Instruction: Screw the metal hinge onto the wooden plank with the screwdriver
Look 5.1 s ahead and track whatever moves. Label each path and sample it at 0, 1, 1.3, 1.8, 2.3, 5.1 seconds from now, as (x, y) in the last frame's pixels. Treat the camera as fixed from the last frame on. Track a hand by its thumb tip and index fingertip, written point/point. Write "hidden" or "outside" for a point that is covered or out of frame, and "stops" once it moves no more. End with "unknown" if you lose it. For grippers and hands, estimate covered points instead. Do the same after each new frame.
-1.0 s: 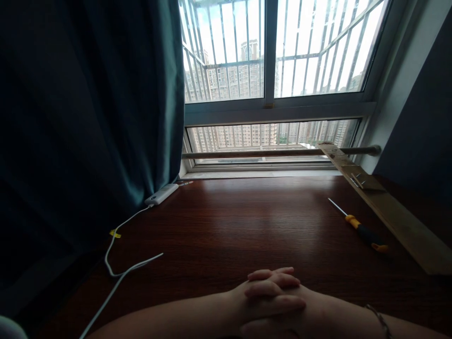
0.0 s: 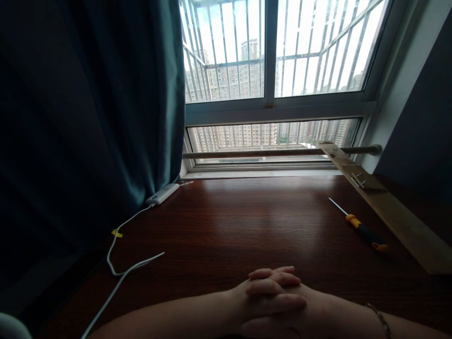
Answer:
long wooden plank: (383, 204) (383, 204) (383, 204) (383, 204) (383, 204) (283, 209)
small wooden piece with metal hinge: (365, 181) (365, 181) (365, 181) (365, 181) (365, 181) (279, 180)
left hand: (294, 327)/(297, 307) (290, 328)/(298, 305) (291, 320)/(296, 305) (291, 320)/(296, 306) (286, 308)/(292, 268) (279, 227)/(276, 211)

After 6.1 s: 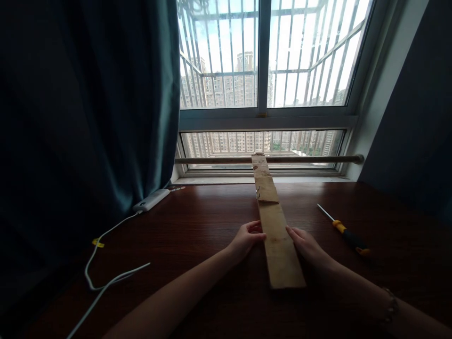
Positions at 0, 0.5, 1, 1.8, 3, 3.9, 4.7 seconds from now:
yellow and black screwdriver: (344, 231) (340, 226) (341, 226) (326, 205) (280, 171) (278, 172) (277, 171)
small wooden piece with metal hinge: (266, 190) (270, 189) (270, 189) hidden (246, 194) stops
left hand: (268, 237)/(268, 223) (268, 209)/(262, 186) (272, 202)/(275, 183) unknown

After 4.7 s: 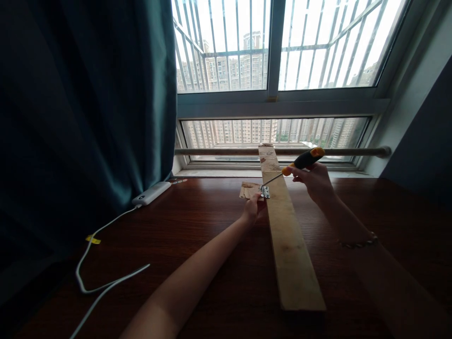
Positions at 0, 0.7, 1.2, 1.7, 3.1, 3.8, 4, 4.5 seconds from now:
right hand: (287, 168)/(293, 166) (289, 167)/(294, 167) (290, 166)/(294, 167) (291, 166)/(296, 167) (288, 165)/(298, 155) (286, 169)/(291, 164) (286, 169)/(292, 160) (288, 164)/(298, 169)

